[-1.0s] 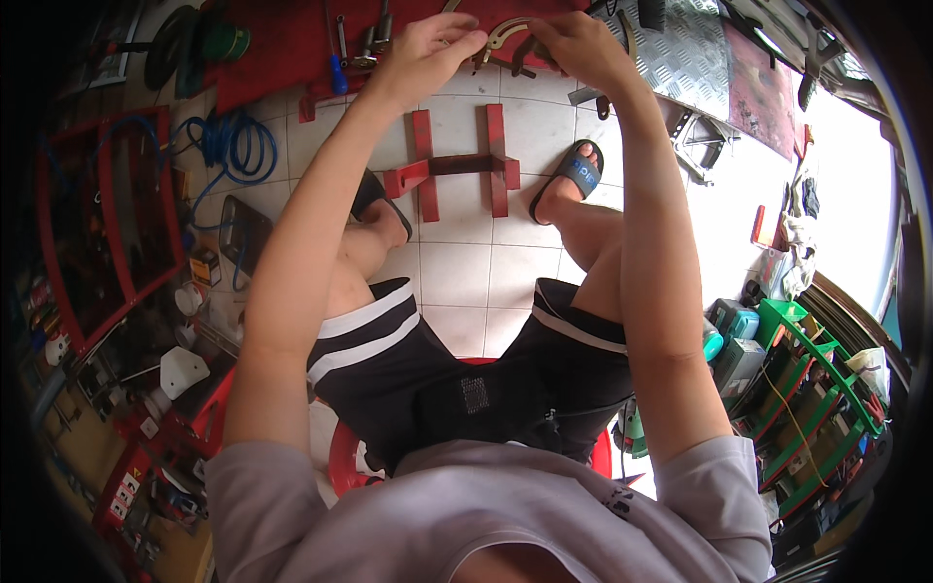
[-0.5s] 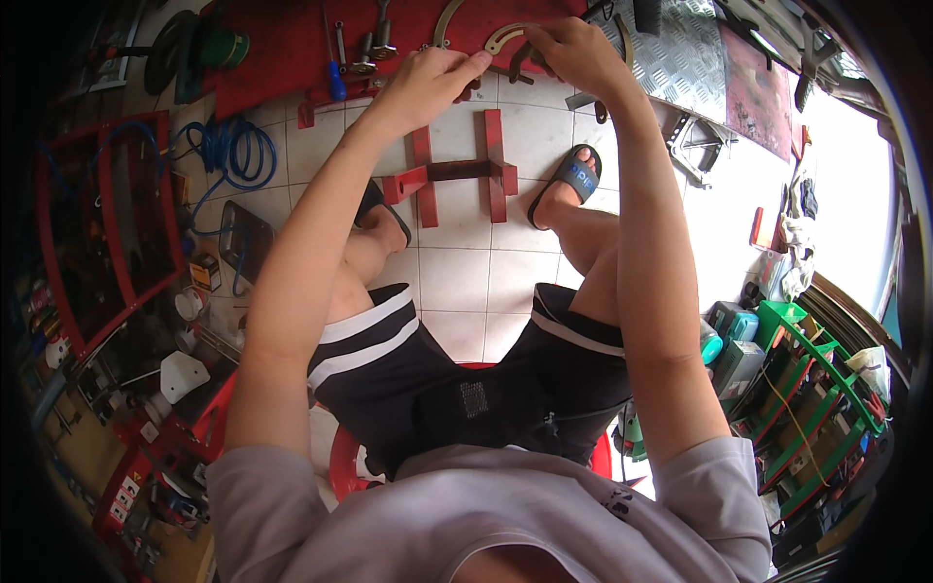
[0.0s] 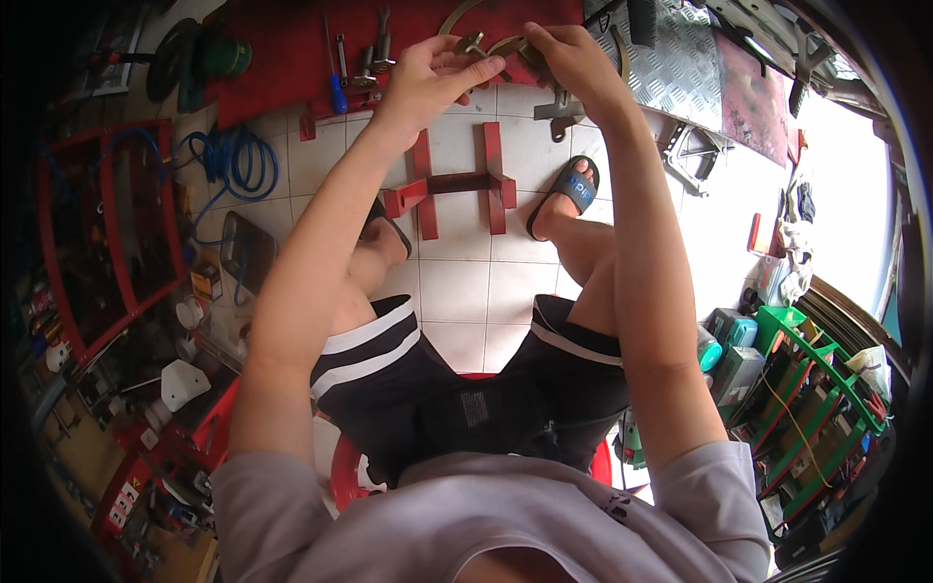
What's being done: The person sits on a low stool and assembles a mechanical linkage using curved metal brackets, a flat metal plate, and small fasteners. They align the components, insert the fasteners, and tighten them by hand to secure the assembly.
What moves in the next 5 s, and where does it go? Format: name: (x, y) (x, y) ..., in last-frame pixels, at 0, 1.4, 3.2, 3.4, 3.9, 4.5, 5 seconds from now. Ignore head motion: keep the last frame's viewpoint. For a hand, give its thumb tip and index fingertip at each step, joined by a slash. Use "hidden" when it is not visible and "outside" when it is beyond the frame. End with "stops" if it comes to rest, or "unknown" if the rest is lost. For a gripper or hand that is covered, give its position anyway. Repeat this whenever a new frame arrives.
curved metal bracket assembly with flat plate: (531, 60) (517, 60) (527, 53) (536, 53) (541, 59) (536, 62) (518, 77)
brass-coloured thumb screw: (471, 45) (469, 12) (488, 15) (492, 28) (511, 43) (511, 72) (495, 90)
left hand: (499, 65)/(489, 61) (487, 48)/(486, 47) (477, 44)/(487, 38) (491, 53)/(474, 34) (484, 47)/(473, 17) (498, 93)/(499, 62) (508, 96)/(505, 59)
right hand: (523, 25)/(520, 55) (522, 19)/(492, 38) outside/(500, 27) (535, 2)/(512, 45) (531, 7)/(517, 48) (528, 25)/(534, 48) (511, 36)/(521, 54)

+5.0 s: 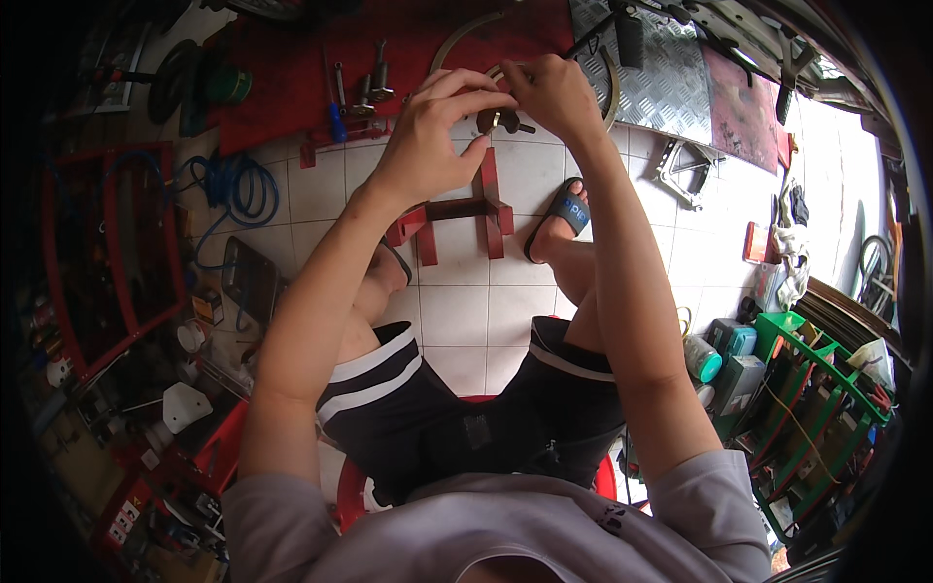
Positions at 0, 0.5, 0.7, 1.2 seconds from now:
brass-coloured thumb screw: (491, 120) (482, 106) (477, 114) (483, 96)
left hand: (505, 126)/(501, 90) (490, 119)/(479, 93) (502, 118)/(492, 87) (483, 107)/(477, 86)

